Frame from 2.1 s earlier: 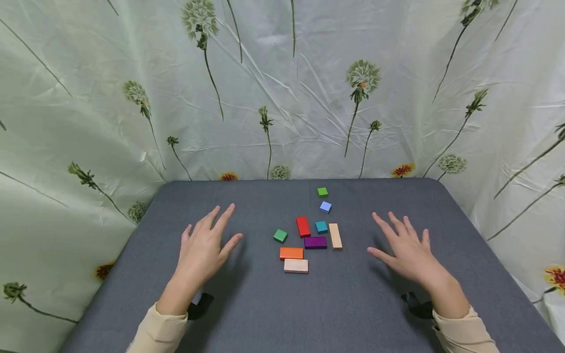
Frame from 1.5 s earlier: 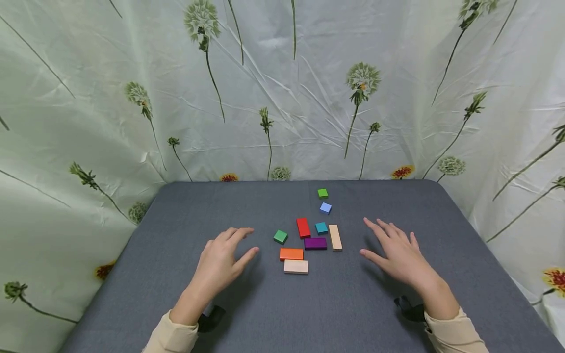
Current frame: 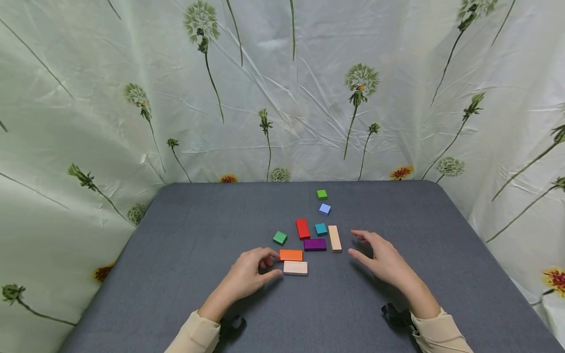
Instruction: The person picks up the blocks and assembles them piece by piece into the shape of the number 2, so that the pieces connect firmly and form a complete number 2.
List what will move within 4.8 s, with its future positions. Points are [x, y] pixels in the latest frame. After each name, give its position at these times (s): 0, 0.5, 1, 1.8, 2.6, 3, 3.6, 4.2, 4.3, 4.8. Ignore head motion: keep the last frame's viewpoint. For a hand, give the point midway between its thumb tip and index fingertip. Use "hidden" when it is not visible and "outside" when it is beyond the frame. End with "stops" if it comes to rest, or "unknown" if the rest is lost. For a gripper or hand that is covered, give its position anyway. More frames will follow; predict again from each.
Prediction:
pale pink wooden block: [295, 268] [295, 268] [295, 268] [296, 267] [299, 259] [299, 254] stops
orange rectangular block: [291, 255] [291, 255] [291, 255] [293, 252] [293, 246] [293, 243] stops
left hand: [278, 269] [282, 271] [282, 268] [285, 271] [287, 264] [288, 259] stops
right hand: [349, 244] [349, 245] [348, 245] [347, 244] [341, 247] stops

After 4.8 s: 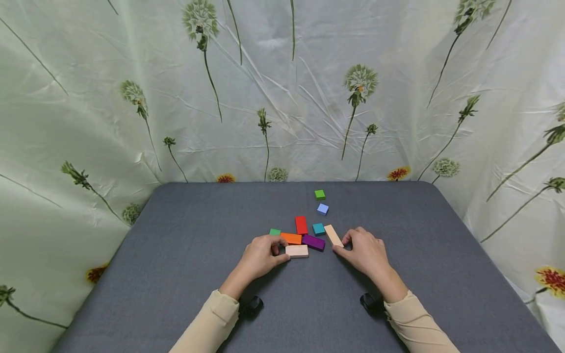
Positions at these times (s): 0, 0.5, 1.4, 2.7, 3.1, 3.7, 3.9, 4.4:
pale pink wooden block: [297, 251] [297, 251] [297, 251] [297, 254] [299, 256] [301, 260] stops
long tan wooden block: [334, 237] [337, 238] [344, 247] [338, 258] [333, 260] [329, 262] stops
right hand: [338, 251] [343, 252] [355, 258] [348, 263] [343, 264] [339, 266] stops

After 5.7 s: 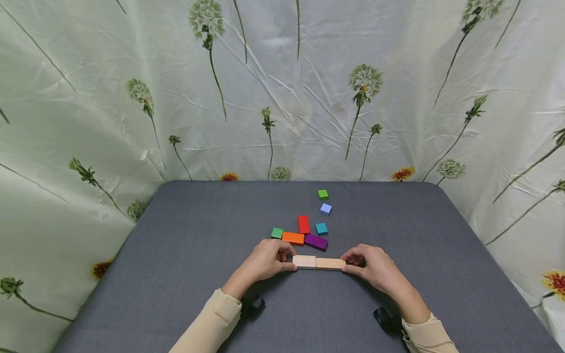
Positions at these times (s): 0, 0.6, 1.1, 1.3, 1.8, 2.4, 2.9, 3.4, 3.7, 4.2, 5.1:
right hand: [340, 268] [340, 269] [340, 268] [340, 268] [339, 265] [342, 258] [329, 248] [308, 242] [301, 242] [298, 242] [309, 239]

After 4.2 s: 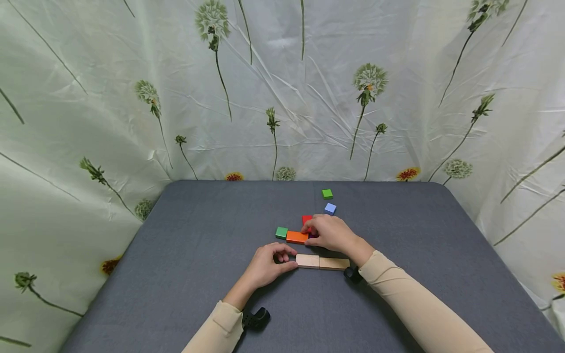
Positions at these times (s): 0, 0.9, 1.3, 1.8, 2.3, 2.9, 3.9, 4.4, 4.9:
right hand: [302, 241] [313, 239] [313, 239] [311, 241] [308, 243] [307, 244] [307, 244] [316, 233] [320, 232]

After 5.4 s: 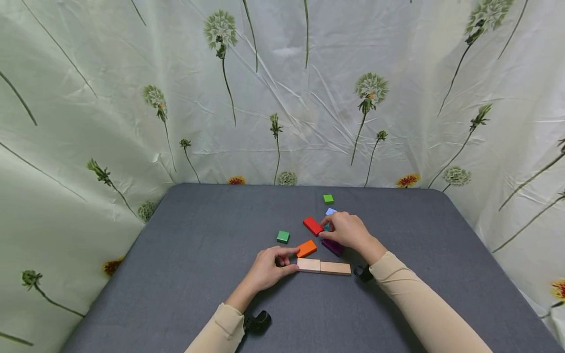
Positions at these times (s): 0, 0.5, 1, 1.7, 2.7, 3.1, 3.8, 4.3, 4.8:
red rectangular block: [313, 226] [313, 225] [313, 225] [315, 230] [324, 236] stops
purple rectangular block: [333, 247] [333, 247] [333, 247] [335, 247] [342, 252] stops
right hand: [318, 234] [318, 233] [316, 232] [319, 235] [329, 238] stops

